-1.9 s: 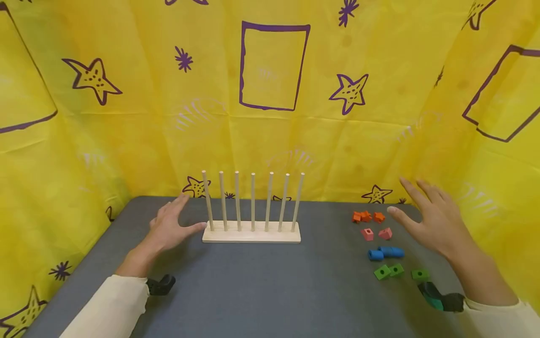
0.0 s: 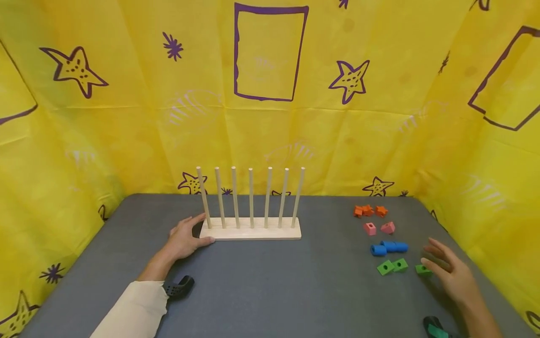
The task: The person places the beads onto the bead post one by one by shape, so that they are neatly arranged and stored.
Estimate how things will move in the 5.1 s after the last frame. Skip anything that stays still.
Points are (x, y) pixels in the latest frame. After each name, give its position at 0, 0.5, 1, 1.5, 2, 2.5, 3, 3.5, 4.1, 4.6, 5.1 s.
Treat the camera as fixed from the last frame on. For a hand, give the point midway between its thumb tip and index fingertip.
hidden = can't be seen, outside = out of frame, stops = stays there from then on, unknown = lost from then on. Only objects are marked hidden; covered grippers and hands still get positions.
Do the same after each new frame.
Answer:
green diamond-shaped bead: (423, 269) (423, 265) (431, 255) (428, 242) (399, 220) (356, 205) (308, 185) (253, 167) (210, 150) (193, 155) (194, 162)
right hand: (425, 249) (419, 265) (425, 257) (421, 241) (395, 224) (357, 206) (307, 186) (250, 167) (204, 148) (185, 152) (188, 158)

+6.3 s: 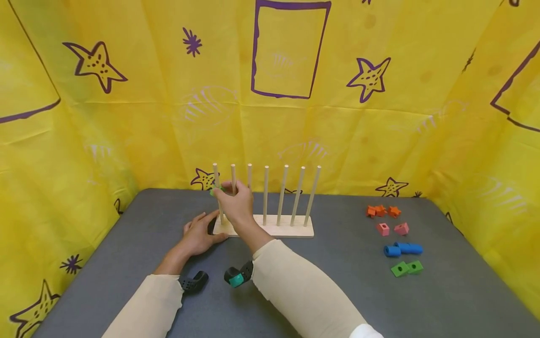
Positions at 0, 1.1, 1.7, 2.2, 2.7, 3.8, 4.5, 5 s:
green diamond-shaped bead: (215, 191) (222, 219) stops
right hand: (212, 188) (218, 216) (227, 218) (260, 202) (324, 202) (424, 227) (422, 252) (411, 262)

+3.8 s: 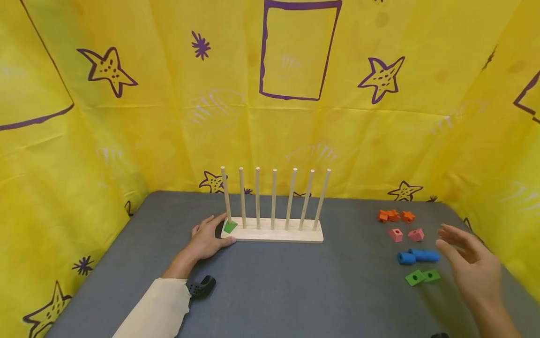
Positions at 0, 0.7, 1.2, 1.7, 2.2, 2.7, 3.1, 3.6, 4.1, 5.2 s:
green diamond-shaped bead: (431, 276) (431, 276) (431, 274) (435, 276) (446, 265) (444, 265) (455, 254) (433, 226) (384, 204) (280, 161)
right hand: (441, 234) (440, 259) (428, 270) (434, 267) (444, 264) (447, 257) (449, 251) (429, 228) (380, 206) (271, 163)

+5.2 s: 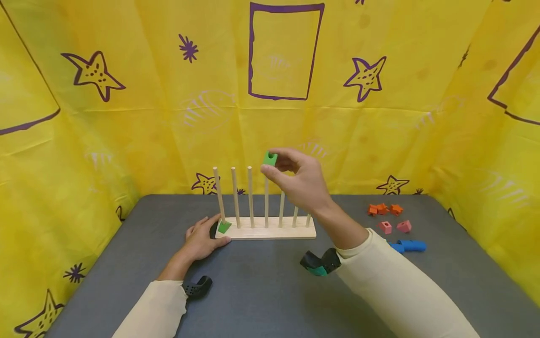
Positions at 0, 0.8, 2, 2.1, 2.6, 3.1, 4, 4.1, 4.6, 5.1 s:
green diamond-shaped bead: (270, 160) (213, 152) (215, 173) (215, 175) (218, 188) (220, 202) (222, 220) stops
right hand: (262, 162) (202, 153) (208, 169) (209, 170) (211, 189) (215, 203) (219, 219) (220, 220) (227, 221) (248, 219)

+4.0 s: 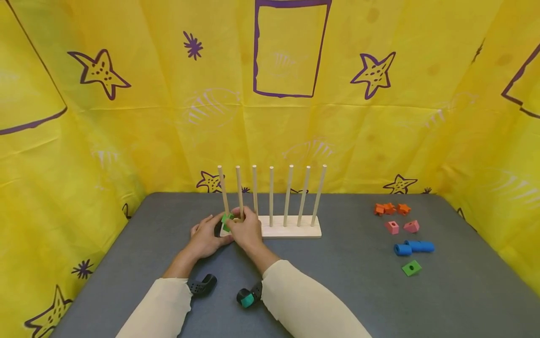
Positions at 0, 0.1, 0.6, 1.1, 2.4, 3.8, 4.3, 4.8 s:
right hand: (224, 218) (225, 219) (232, 220) (253, 218) (379, 225) (405, 261) stops

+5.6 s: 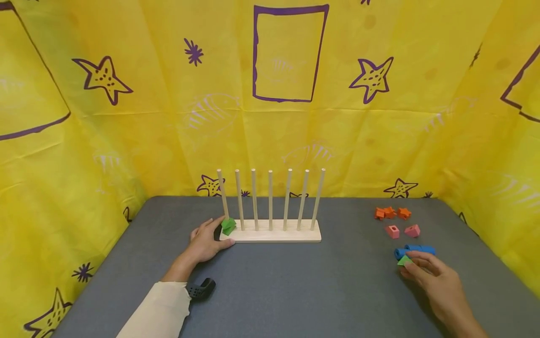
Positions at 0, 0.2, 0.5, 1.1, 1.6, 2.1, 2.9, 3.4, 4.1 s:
green diamond-shaped bead: (405, 261) (404, 259) (399, 252) (375, 227) (345, 202) (320, 191) (257, 154) (224, 149) (215, 168)
right hand: (403, 258) (404, 256) (398, 254) (375, 228) (348, 201) (320, 188) (256, 150) (221, 142) (210, 162)

